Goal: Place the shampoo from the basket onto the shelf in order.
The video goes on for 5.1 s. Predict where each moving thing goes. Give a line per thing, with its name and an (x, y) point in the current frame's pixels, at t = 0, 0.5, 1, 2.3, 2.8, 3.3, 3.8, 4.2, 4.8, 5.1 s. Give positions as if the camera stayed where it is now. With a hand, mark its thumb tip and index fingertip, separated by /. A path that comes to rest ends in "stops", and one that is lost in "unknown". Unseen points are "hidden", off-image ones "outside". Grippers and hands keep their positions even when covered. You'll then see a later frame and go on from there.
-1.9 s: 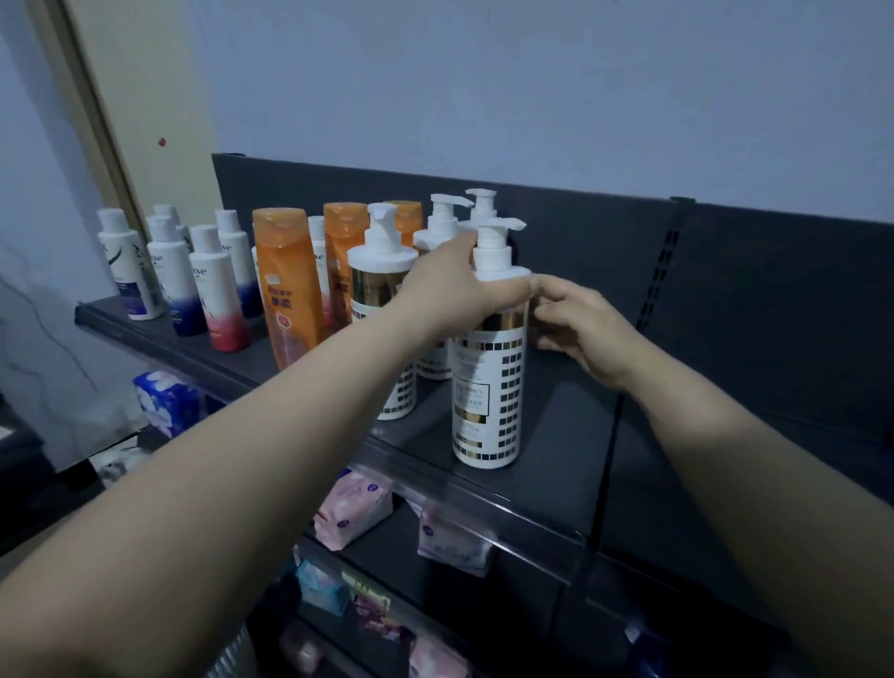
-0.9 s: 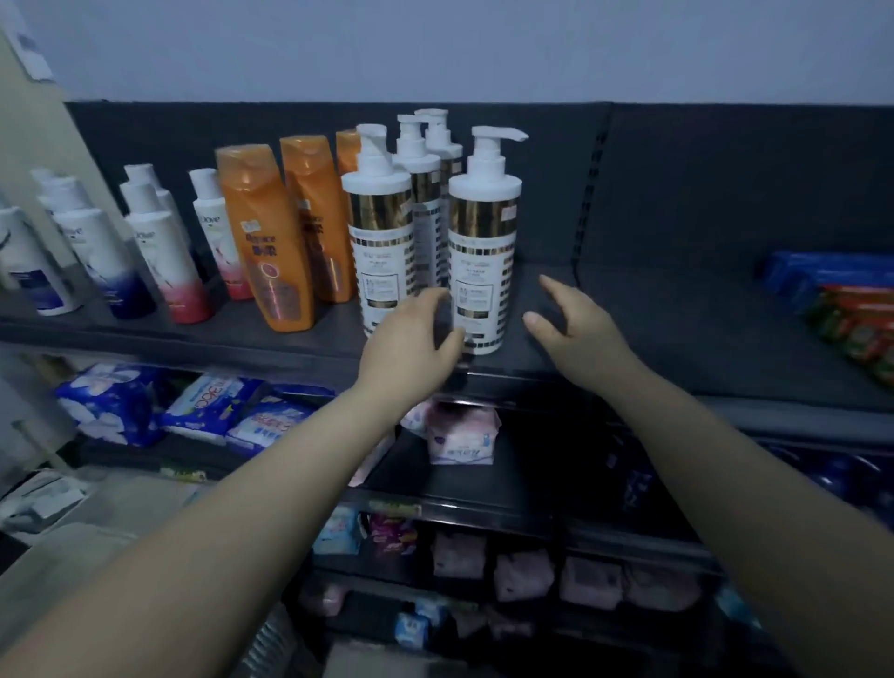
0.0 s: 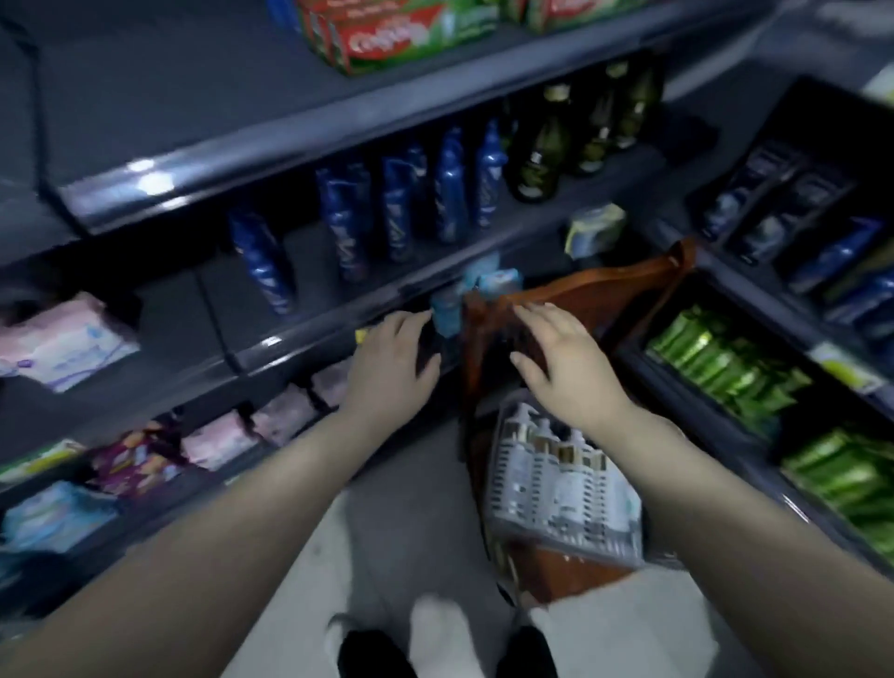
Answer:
white and gold pump bottle: (513, 461) (513, 461) (512, 459) (530, 453) (528, 454) (531, 445) (500, 394) (183, 348) outside outside
white and gold pump bottle: (571, 482) (571, 482) (571, 482) (571, 482) (572, 492) (593, 474) (630, 371) (360, 255) outside outside
left hand: (435, 354)/(424, 313) (532, 460)/(524, 423) (507, 444)/(502, 416) (545, 461)/(527, 433) (540, 469)/(524, 435) (545, 454)/(529, 418) (519, 391)/(491, 340) (216, 325)/(135, 252) outside outside
right hand: (516, 354)/(520, 308) (614, 450)/(619, 418) (521, 430)/(538, 411) (579, 443)/(589, 433) (552, 443)/(564, 438) (581, 449)/(596, 432) (622, 332)/(630, 280) (320, 119)/(338, 1) outside outside

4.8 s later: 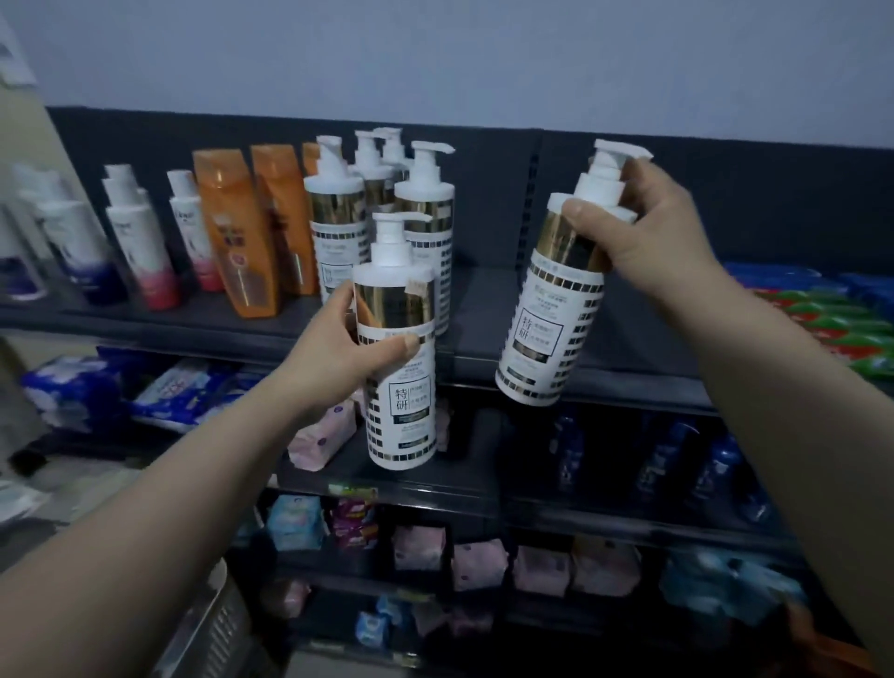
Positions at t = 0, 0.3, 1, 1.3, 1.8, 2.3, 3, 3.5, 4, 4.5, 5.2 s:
white and gold pump bottle: (397, 356) (389, 323) (430, 313) (448, 315) (551, 229) (508, 225) (474, 213) (479, 202) stops
white and gold pump bottle: (562, 291) (522, 234) (470, 231) (458, 222) stops
left hand: (416, 341)/(393, 298) (406, 311)/(377, 264) (447, 302)/(402, 247) (460, 299)/(416, 260) (536, 227)/(496, 197) (507, 284)/(494, 255) (446, 290)/(394, 242) (452, 320)/(410, 261) (559, 457)/(542, 386) outside/(786, 660) outside
right hand: (563, 199)/(586, 168) (515, 165)/(531, 139) (455, 217)/(461, 169) (475, 196)/(493, 149) (540, 173)/(537, 152) (496, 190)/(503, 166) (457, 207)/(475, 156) (492, 261)/(495, 213) (604, 423)/(617, 363) outside outside

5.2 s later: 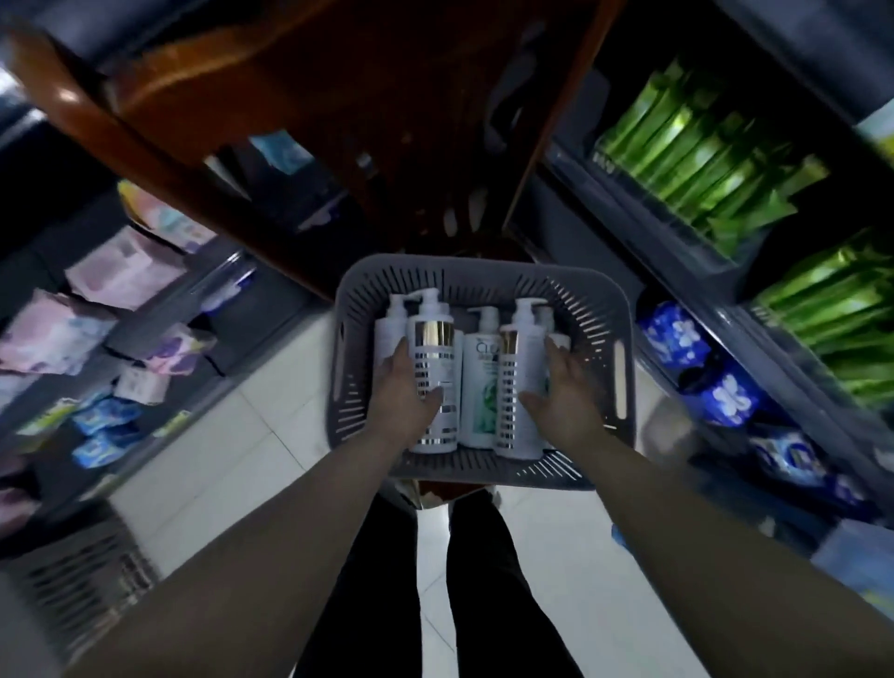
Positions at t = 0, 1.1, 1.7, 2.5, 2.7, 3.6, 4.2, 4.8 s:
white and gold pump bottle: (433, 377) (234, 370) hidden hidden hidden hidden hidden hidden
white and gold pump bottle: (521, 384) (466, 378) hidden hidden hidden hidden hidden hidden
left hand: (440, 386)/(399, 335) (295, 366)/(163, 248) unknown
right hand: (520, 391)/(551, 337) (434, 377)/(507, 223) unknown

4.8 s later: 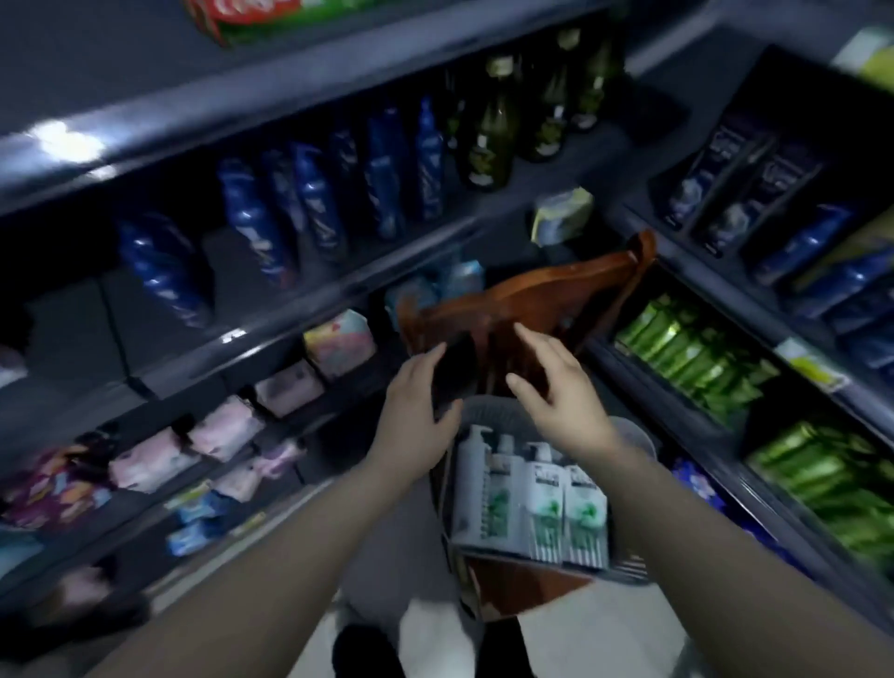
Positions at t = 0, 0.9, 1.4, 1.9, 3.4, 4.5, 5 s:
white and gold pump bottle: (471, 489) (468, 486) (481, 481) (526, 451) (444, 450) hidden hidden
white and green Clear shampoo bottle: (587, 517) (587, 517) (587, 517) (587, 517) (560, 450) outside outside
left hand: (463, 394)/(442, 338) (460, 479)/(454, 435) (467, 480)/(464, 440) (542, 469)/(522, 438) (457, 421)/(442, 398) outside outside
right hand: (509, 372)/(516, 322) (461, 452)/(484, 428) (470, 445)/(499, 429) (554, 434)/(574, 418) (543, 459)/(572, 401) outside outside

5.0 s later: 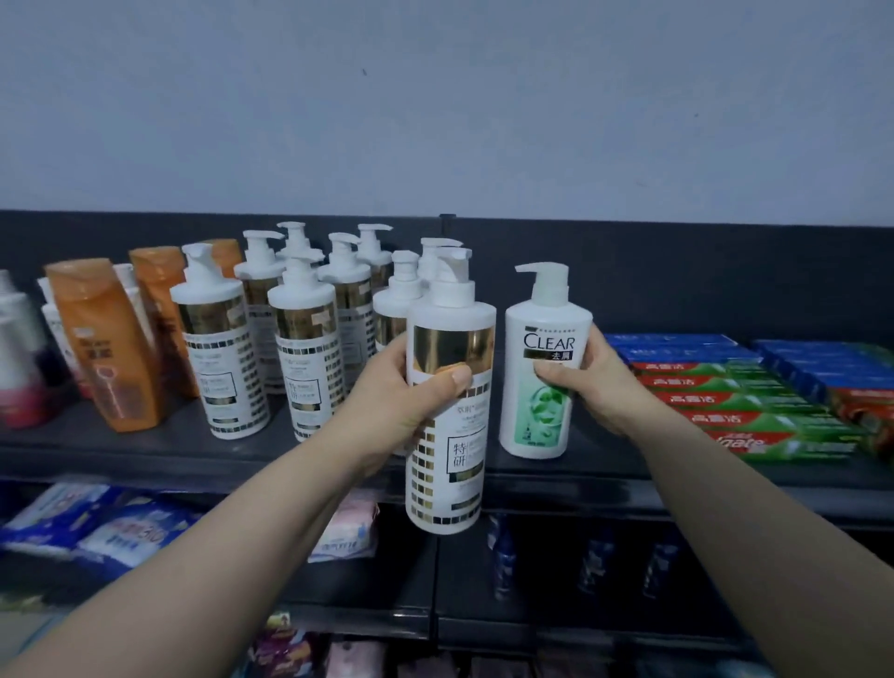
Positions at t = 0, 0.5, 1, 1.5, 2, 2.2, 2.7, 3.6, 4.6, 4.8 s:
white and gold pump bottle: (450, 408) (521, 273) (542, 131) (484, 285) (470, 304) stops
left hand: (468, 379)/(460, 351) (541, 226)/(489, 216) (401, 190)/(400, 170) (418, 280)/(409, 241) (430, 281)/(414, 234) (452, 280)/(441, 228) (540, 391)/(542, 319) outside outside outside
right hand: (536, 374)/(546, 324) (506, 193)/(499, 178) (536, 76)/(550, 42) (477, 264)/(476, 233) (486, 265)/(486, 236) (517, 250)/(513, 220) (629, 340)/(633, 284) outside outside outside

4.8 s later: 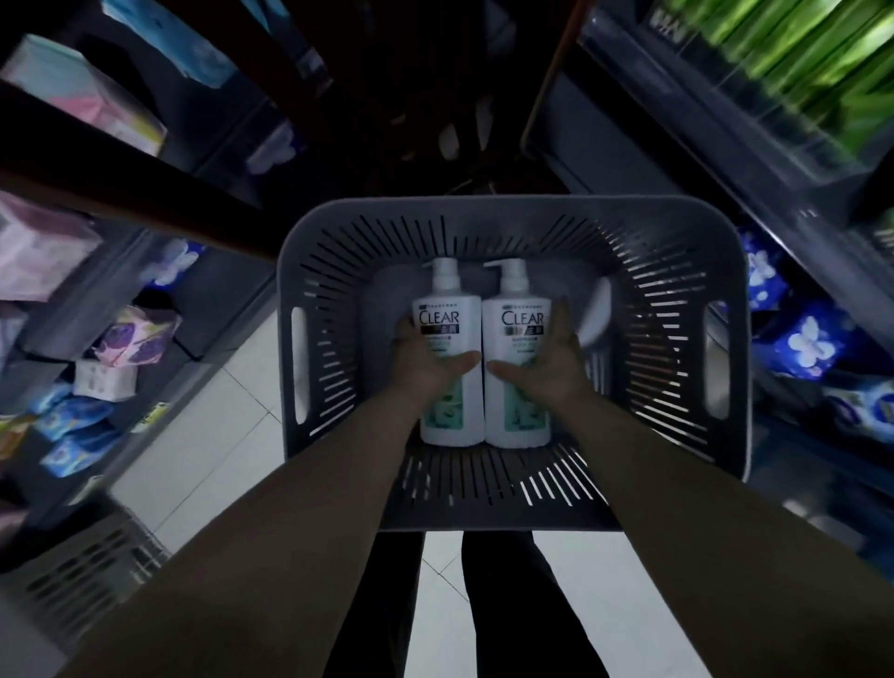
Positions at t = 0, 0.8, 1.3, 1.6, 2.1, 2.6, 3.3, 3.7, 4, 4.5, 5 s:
white and green Clear shampoo bottle: (448, 363) (453, 363) (185, 500) hidden hidden hidden hidden hidden hidden hidden hidden
white and green Clear shampoo bottle: (517, 363) (529, 365) (500, 492) hidden hidden hidden hidden hidden hidden hidden hidden
left hand: (479, 354)/(419, 320) (479, 342)/(449, 330) (306, 419)/(183, 287) unknown
right hand: (487, 366)/(562, 297) (498, 361)/(533, 327) (429, 468)/(559, 250) unknown

